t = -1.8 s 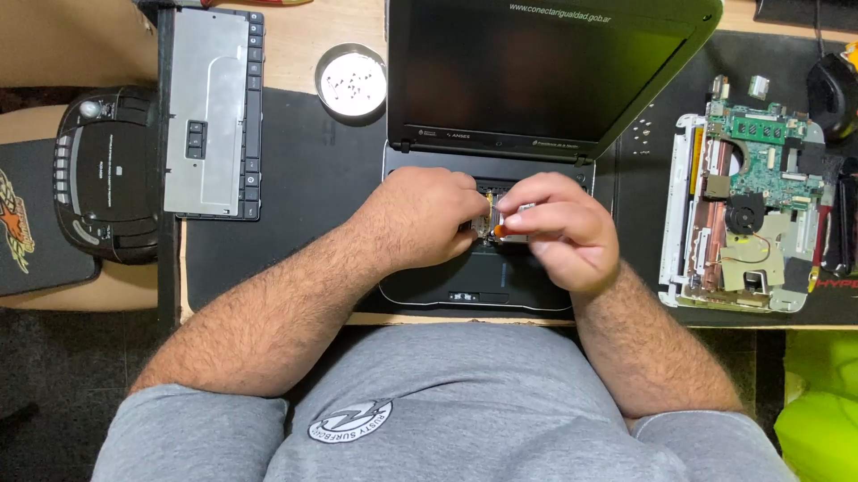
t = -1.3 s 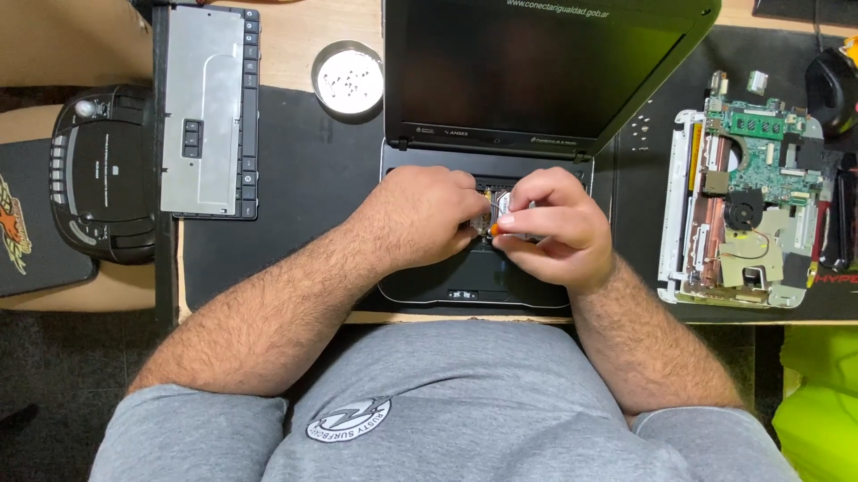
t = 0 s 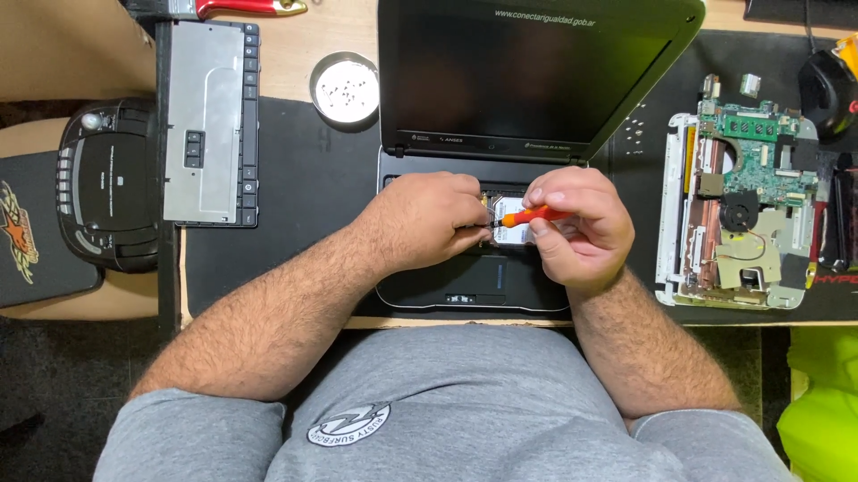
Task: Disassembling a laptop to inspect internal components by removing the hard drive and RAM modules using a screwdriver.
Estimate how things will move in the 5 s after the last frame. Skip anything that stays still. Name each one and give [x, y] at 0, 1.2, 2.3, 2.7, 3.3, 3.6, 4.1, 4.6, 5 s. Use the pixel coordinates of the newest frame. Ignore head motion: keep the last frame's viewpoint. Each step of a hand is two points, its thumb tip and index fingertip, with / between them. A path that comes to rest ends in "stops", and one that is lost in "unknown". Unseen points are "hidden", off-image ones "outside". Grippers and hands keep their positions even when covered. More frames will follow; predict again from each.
orange-red screwdriver: [528, 216] hidden hidden [525, 227] [528, 242] [537, 234] [553, 222] [548, 229] [547, 230]
small wireless card with white label: hidden hidden hidden [480, 207] [488, 208] [493, 208] stops
left hand: [484, 233]/[478, 225] [474, 235]/[482, 231] [483, 233]/[475, 227] [488, 227]/[488, 221] [501, 236]/[495, 226] [499, 242]/[493, 230] [492, 222]/[498, 199] [497, 220]/[501, 185] [499, 221]/[501, 188]
right hand: [534, 221]/[549, 203] [486, 235]/[494, 233] [491, 232]/[489, 224] [497, 221]/[492, 223] [500, 226]/[494, 223] [500, 237]/[491, 229] [520, 204]/[516, 204] stops

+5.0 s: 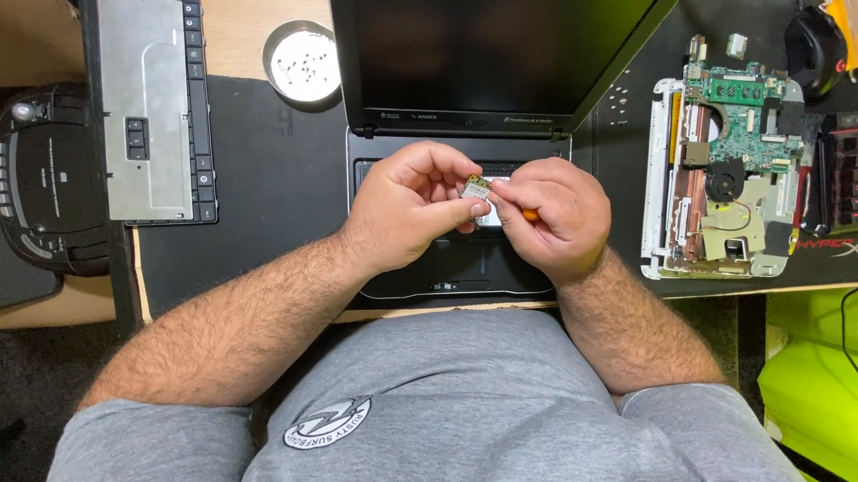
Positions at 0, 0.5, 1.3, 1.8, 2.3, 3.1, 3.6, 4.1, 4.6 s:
orange-red screwdriver: [530, 214] [534, 212] [530, 206] [535, 204] [530, 208] [699, 97] [788, 38] [752, 34] [750, 35]
small wireless card with white label: [476, 189] [477, 190] [475, 192] [473, 195] [475, 196] [600, 178] [740, 39] [714, 38] [712, 39]
left hand: [479, 206]/[480, 170] [480, 208]/[480, 174] [477, 207]/[478, 175] [478, 206]/[481, 180] [474, 211]/[482, 171] [475, 208]/[479, 172] [471, 203]/[473, 189] [473, 211]/[473, 194] [475, 217]/[474, 197]
right hand: [495, 188]/[495, 189] [495, 185]/[497, 187] [490, 185]/[492, 189] [490, 188]/[495, 185] [483, 206]/[487, 180] [608, 198]/[601, 172] [744, 63]/[753, 31] [718, 54]/[726, 22] [718, 57]/[730, 19]

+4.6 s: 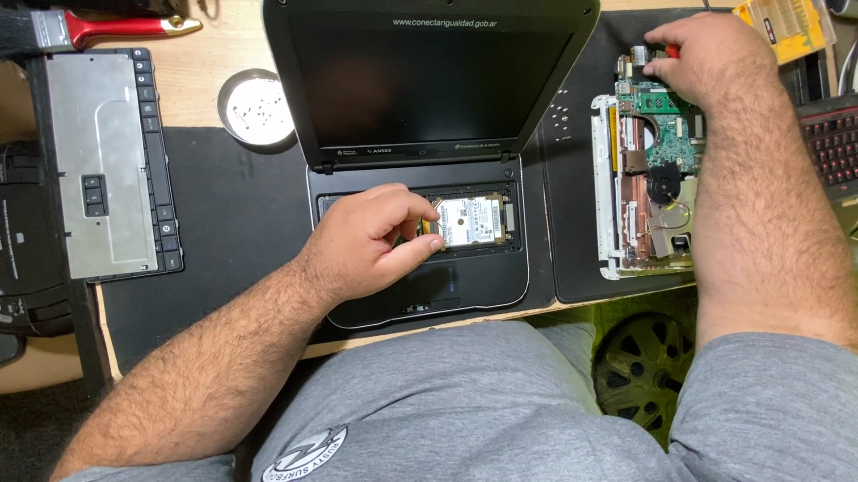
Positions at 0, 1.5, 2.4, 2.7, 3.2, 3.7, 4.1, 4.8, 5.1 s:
orange-red screwdriver: [670, 51] [423, 194] [407, 214] [412, 205] [414, 209] [414, 204] stops
left hand: [437, 240]/[434, 222] [360, 191]/[365, 190] [408, 209]/[398, 203] [406, 211]/[400, 202] [410, 205]/[419, 196] [413, 207]/[413, 203] [412, 210]/[399, 203] [409, 209]/[409, 175] [413, 216]/[407, 191]
right hand: [646, 72]/[651, 37] [407, 200]/[409, 182] [408, 228]/[396, 199] [400, 211]/[403, 192] [424, 207]/[396, 197] [414, 210]/[397, 195] [403, 220]/[402, 208] [407, 207]/[403, 189] [399, 225]/[398, 207]

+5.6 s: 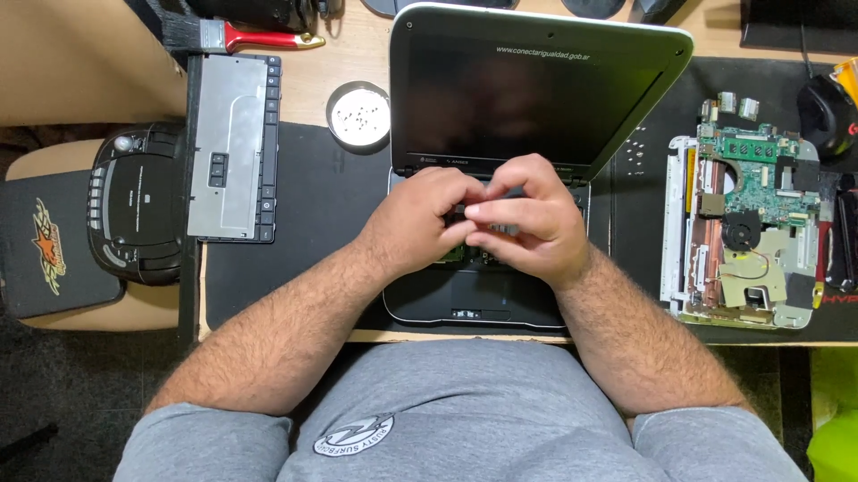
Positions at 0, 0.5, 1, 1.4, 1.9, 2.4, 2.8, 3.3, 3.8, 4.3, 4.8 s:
orange-red screwdriver: [477, 210] [475, 212] [481, 211] [501, 203] [509, 198] [493, 238] [484, 254] [485, 260] stops
left hand: [480, 226]/[484, 203] [484, 221]/[488, 179] [447, 214]/[451, 196] [454, 219]/[452, 202] [437, 204]/[435, 202] [342, 125]/[341, 111] [345, 128]/[340, 107] [436, 213]/[434, 212] [481, 271]/[484, 254] [488, 270]/[471, 267] [498, 269]/[477, 254]
right hand: [470, 232]/[471, 213] [473, 222]/[472, 203] [476, 212]/[473, 197] [503, 205]/[499, 186] [520, 204]/[523, 186] [494, 238]/[487, 230] [483, 252]/[476, 249] [474, 264]/[470, 266] [477, 283]/[483, 264] [491, 266]/[476, 275] [482, 269]/[478, 261]

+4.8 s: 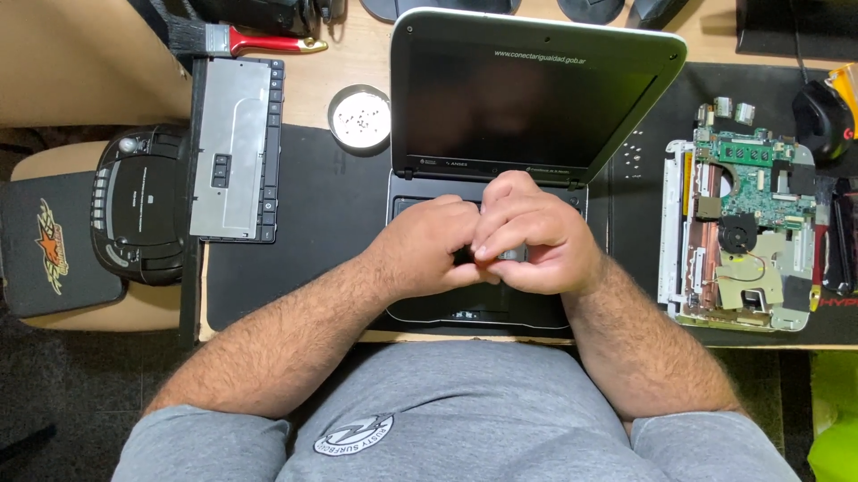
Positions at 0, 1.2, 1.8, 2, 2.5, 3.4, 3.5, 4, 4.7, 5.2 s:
orange-red screwdriver: [483, 264] [486, 271] [490, 271] [488, 267] [480, 255] [481, 252] [481, 252] [482, 250] [514, 216] [505, 221]
left hand: [497, 270]/[476, 255] [498, 283]/[478, 261] [489, 272]/[478, 264] [493, 266]/[480, 259] [445, 236]/[438, 234] [453, 257]/[451, 243] [453, 257]/[454, 243] [453, 256]/[456, 244] [430, 210]/[419, 212] [348, 131]/[349, 120]
right hand: [480, 269]/[476, 262] [484, 285]/[476, 272] [489, 276]/[478, 272] [484, 290]/[479, 275] [480, 264]/[469, 257] [484, 264]/[467, 267] [490, 262]/[469, 271] [490, 249]/[479, 251] [524, 215]/[522, 199] [518, 220]/[513, 207]

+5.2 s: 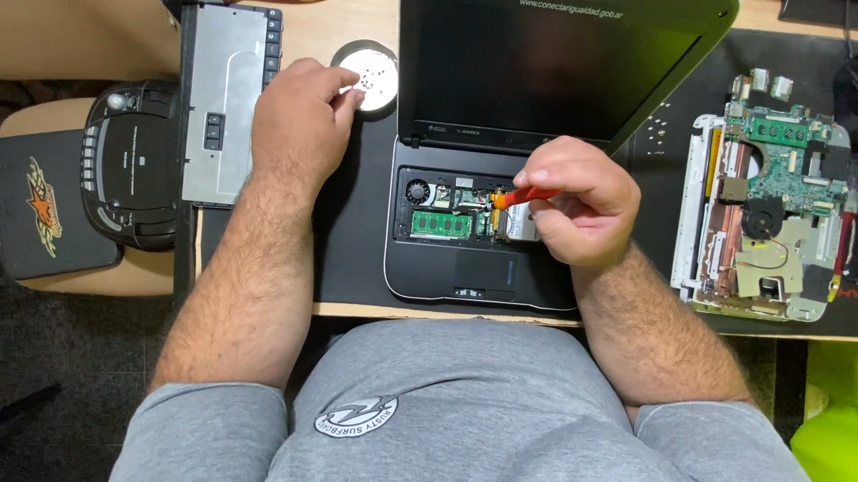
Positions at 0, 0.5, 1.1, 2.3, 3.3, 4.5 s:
orange-red screwdriver: [520, 197] [477, 215] [403, 228] hidden [399, 231] hidden
left hand: [353, 93]/[354, 80] [393, 138]/[396, 146] [392, 202]/[396, 194] [410, 250]/[398, 245] [416, 255]/[407, 231] [414, 249]/[399, 239]
right hand: [534, 196]/[531, 181] [482, 225]/[482, 204] [404, 235]/[394, 219] [403, 245]/[377, 235] [400, 251]/[391, 245] [417, 244]/[390, 238]

